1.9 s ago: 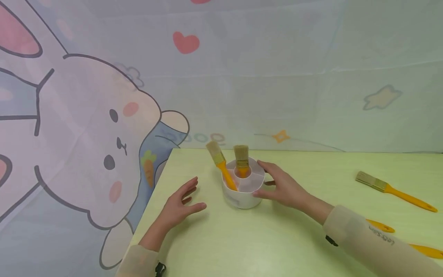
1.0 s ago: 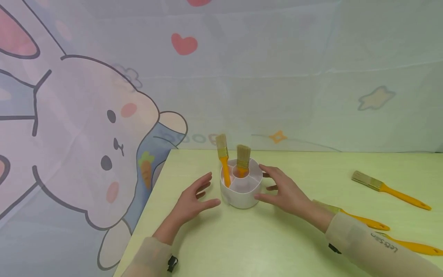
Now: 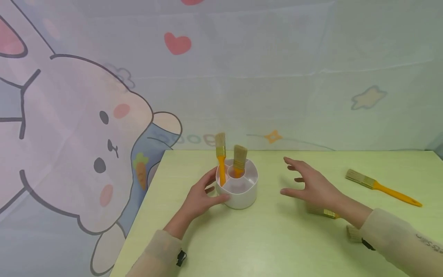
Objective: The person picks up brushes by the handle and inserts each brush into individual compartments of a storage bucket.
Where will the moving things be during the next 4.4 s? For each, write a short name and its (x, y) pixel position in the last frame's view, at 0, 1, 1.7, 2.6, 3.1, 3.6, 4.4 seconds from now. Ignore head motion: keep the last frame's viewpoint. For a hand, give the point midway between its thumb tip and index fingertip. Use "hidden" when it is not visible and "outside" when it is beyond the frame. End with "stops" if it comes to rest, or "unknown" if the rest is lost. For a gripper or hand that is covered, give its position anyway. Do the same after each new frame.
right hand: (278, 172) (318, 192) (326, 204) (327, 205) (328, 206) (329, 205) (332, 205)

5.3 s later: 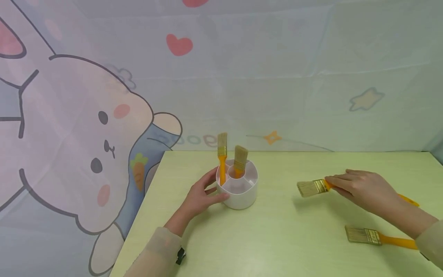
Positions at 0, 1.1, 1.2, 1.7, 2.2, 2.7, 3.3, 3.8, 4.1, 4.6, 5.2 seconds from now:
wide orange-handled paintbrush: (329, 185) (290, 173) (284, 173) (256, 170) (238, 174) (233, 178) (231, 184) (232, 181) (230, 179) (231, 178) (229, 184)
right hand: (322, 182) (286, 169) (280, 169) (253, 170) (238, 175) (234, 180) (232, 186) (233, 184) (232, 181) (229, 178) (228, 176)

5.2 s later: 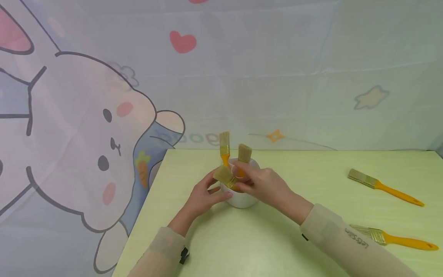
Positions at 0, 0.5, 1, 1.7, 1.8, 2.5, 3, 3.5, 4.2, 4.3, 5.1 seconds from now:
wide orange-handled paintbrush: (233, 182) (231, 181) (231, 181) (228, 179) (228, 180) (227, 178) (225, 176) (224, 172) stops
left hand: (226, 177) (227, 177) (226, 178) (219, 179) (217, 180) (226, 189) (227, 184) (228, 179) stops
right hand: (232, 175) (242, 171) (264, 166) (296, 173) (298, 173) (313, 173) (319, 182) (336, 196) (359, 218) (361, 220) (367, 229)

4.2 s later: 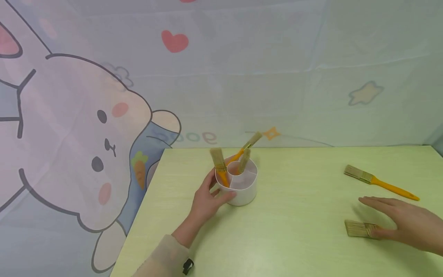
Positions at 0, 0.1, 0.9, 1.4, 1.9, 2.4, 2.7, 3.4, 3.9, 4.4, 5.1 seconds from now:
wide orange-handled paintbrush: (377, 232) (377, 232) (381, 232) (378, 230) (374, 229) (371, 228) (369, 228) (341, 214) (313, 197) (291, 186) (265, 180)
right hand: (354, 212) (355, 214) (362, 222) (364, 221) (365, 222) (364, 221) (365, 220) (340, 203) (316, 186) (295, 174) (264, 172)

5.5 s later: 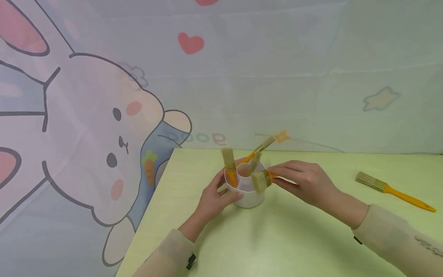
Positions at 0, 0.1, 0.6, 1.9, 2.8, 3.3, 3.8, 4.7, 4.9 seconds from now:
wide orange-handled paintbrush: (230, 169) (230, 169) (230, 169) (230, 169) (230, 169) (230, 169) (232, 162) (234, 159) (234, 159)
wide orange-handled paintbrush: (269, 178) (267, 176) (256, 173) (250, 179) (244, 183) (242, 183) (240, 183) (236, 180) (236, 180)
right hand: (266, 175) (263, 175) (252, 175) (249, 182) (247, 182) (258, 178) (283, 179) (306, 182) (307, 182)

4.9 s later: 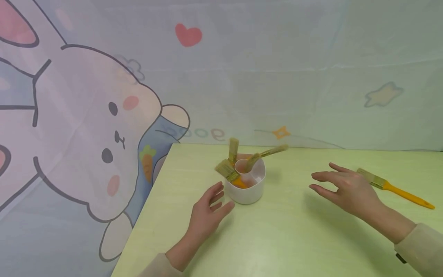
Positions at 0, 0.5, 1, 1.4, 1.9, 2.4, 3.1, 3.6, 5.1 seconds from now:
wide orange-handled paintbrush: (233, 156) (235, 155) (238, 154) (242, 152) (246, 152) (249, 152) stops
wide orange-handled paintbrush: (234, 177) (232, 175) (229, 173) (228, 171) (229, 168) stops
left hand: (226, 188) (232, 188) (230, 184) (230, 180) (231, 176) stops
right hand: (306, 179) (310, 179) (315, 185) (323, 188) (336, 192) (359, 189) (376, 181) (373, 182) (377, 185)

